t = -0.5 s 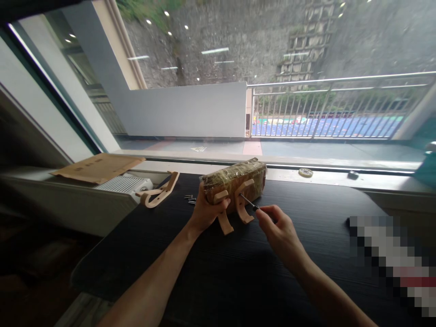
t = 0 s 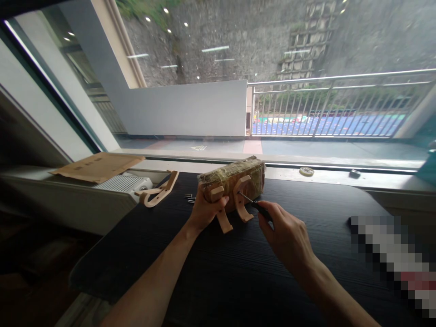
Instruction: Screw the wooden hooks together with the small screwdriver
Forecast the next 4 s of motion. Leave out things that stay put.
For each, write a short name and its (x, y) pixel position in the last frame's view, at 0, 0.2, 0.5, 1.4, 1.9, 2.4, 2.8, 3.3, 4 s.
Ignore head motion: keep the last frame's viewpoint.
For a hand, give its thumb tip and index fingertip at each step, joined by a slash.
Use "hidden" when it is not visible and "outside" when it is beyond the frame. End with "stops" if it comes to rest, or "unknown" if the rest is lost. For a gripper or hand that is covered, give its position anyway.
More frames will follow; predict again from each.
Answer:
small black-handled screwdriver: (258, 208) (258, 211) (258, 209) (269, 205) (267, 207) (260, 211) (260, 211) (261, 213) (259, 218)
right hand: (263, 214)/(258, 206) (258, 215)/(257, 209) (260, 209)/(258, 216) (267, 212)/(267, 202) (265, 215)/(265, 203) (260, 220)/(258, 207) (259, 221)/(257, 208) (260, 223)/(255, 211) (258, 221)/(250, 215)

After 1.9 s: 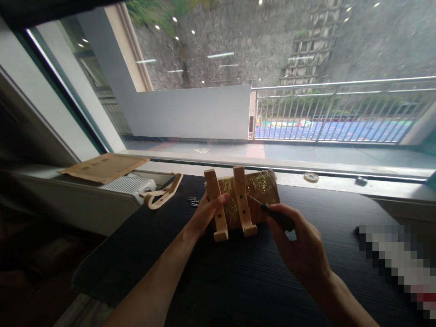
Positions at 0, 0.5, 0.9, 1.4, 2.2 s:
small black-handled screwdriver: (272, 213) (266, 217) (266, 218) (267, 219) (265, 225)
right hand: (271, 222)/(271, 209) (265, 227)/(264, 214) (264, 228)/(263, 215) (265, 230)/(261, 217) (263, 228)/(255, 221)

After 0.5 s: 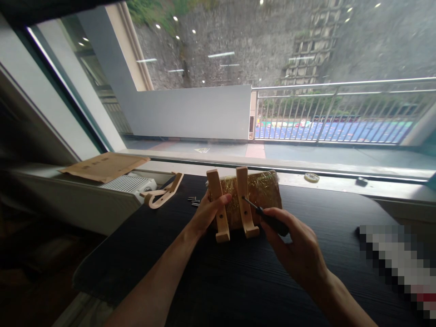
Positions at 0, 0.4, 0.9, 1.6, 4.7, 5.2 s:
tape-wrapped block with two wooden hooks attached: (245, 200) (244, 200) (245, 201) hidden hidden (241, 192)
right hand: (266, 227)/(265, 214) (265, 228)/(264, 215) (266, 230)/(262, 217) (264, 227)/(256, 221) (265, 222)/(266, 210) (265, 218)/(262, 217)

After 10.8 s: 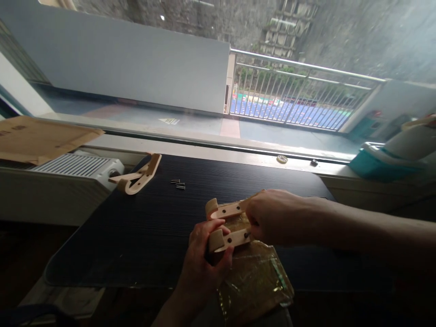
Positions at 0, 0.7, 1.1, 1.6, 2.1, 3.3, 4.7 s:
small black-handled screwdriver: (249, 231) (249, 231) (257, 226) (252, 229) (251, 233) (252, 230) (249, 228)
right hand: (258, 232)/(257, 232) (258, 233)/(259, 241) (268, 233)/(267, 229) (261, 225)/(266, 229) (267, 231)/(265, 237) (261, 225)/(261, 229) (253, 218)/(264, 222)

